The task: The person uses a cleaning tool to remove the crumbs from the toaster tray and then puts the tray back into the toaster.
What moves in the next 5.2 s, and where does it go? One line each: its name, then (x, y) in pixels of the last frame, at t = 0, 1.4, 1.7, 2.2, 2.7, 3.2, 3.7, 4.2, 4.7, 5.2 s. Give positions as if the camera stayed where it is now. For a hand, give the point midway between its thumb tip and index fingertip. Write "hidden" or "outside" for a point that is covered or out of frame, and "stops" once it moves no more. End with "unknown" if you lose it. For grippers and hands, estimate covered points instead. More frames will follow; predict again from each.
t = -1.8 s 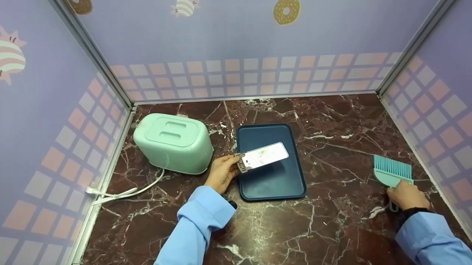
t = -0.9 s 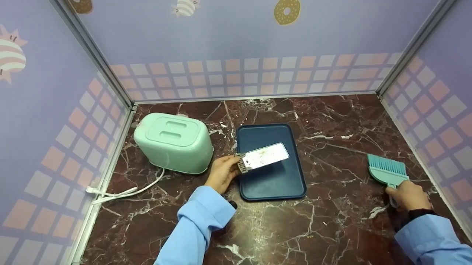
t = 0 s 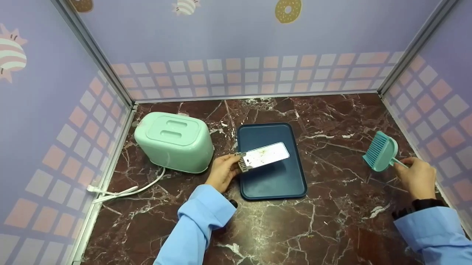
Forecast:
teal hand brush: (383, 153) (369, 162) (366, 160) (365, 159) (347, 140) (306, 131) (267, 134) (260, 138) (266, 139) (279, 140)
right hand: (396, 160) (377, 146) (371, 146) (369, 142) (355, 124) (315, 114) (278, 116) (270, 120) (276, 122) (288, 123)

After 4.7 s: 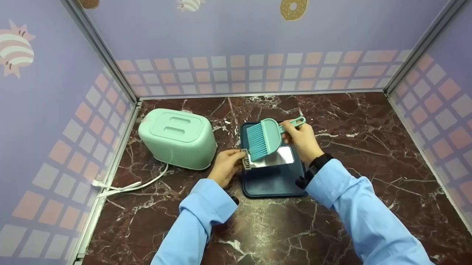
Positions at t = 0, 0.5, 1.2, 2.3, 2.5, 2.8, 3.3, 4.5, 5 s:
metal toaster crumb tray: (270, 158) (264, 159) (265, 158) (264, 157) (264, 157) (265, 157) (266, 158) (251, 159) (257, 157)
teal hand brush: (268, 137) (281, 138) (296, 137) (310, 132) (308, 129) (298, 127) (275, 133) (274, 147) (286, 145)
right hand: (279, 120) (291, 121) (306, 122) (322, 118) (321, 115) (311, 113) (289, 117) (285, 130) (298, 129)

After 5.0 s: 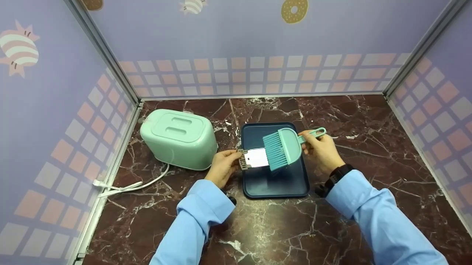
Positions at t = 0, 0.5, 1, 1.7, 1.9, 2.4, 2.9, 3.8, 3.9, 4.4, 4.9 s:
teal hand brush: (287, 146) (298, 145) (302, 143) (305, 140) (304, 136) (300, 133) (300, 136) (302, 145) (302, 145) (305, 146) (306, 139)
right hand: (298, 130) (308, 129) (314, 129) (317, 125) (317, 123) (313, 123) (312, 127) (315, 132) (315, 132) (317, 131) (319, 124)

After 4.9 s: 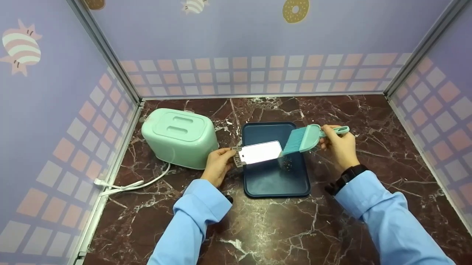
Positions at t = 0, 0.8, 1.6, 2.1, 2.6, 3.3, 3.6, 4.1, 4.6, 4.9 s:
teal hand brush: (307, 138) (278, 132) (270, 137) (285, 136) (296, 137) (304, 136) (304, 133) (290, 128) (270, 134) (264, 139)
right hand: (320, 124) (291, 117) (281, 122) (297, 122) (307, 123) (314, 123) (315, 120) (303, 117) (282, 122) (276, 126)

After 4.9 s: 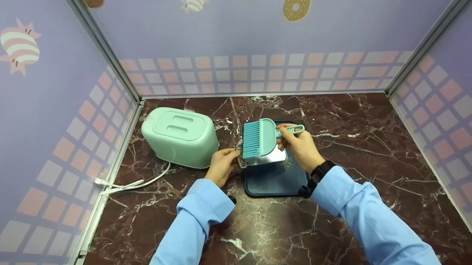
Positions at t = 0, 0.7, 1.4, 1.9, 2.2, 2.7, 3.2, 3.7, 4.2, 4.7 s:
metal toaster crumb tray: (265, 158) (255, 158) (259, 155) (260, 155) (261, 154) (261, 155) (261, 155) (262, 158) (260, 161) (248, 158)
teal hand brush: (265, 138) (274, 141) (293, 140) (301, 139) (304, 138) (300, 131) (284, 130) (270, 137) (265, 145) (271, 146)
right hand: (276, 125) (285, 127) (304, 125) (312, 124) (314, 123) (313, 119) (298, 119) (283, 125) (277, 131) (282, 130)

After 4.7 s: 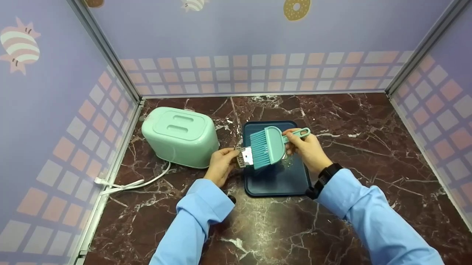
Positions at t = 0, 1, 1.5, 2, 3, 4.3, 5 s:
metal toaster crumb tray: (249, 158) (258, 155) stops
teal hand brush: (271, 146) (292, 144) (297, 143) (301, 139) (298, 137) (305, 148) (289, 132)
right hand: (283, 130) (302, 127) (307, 127) (312, 124) (310, 126) (314, 130) (304, 120)

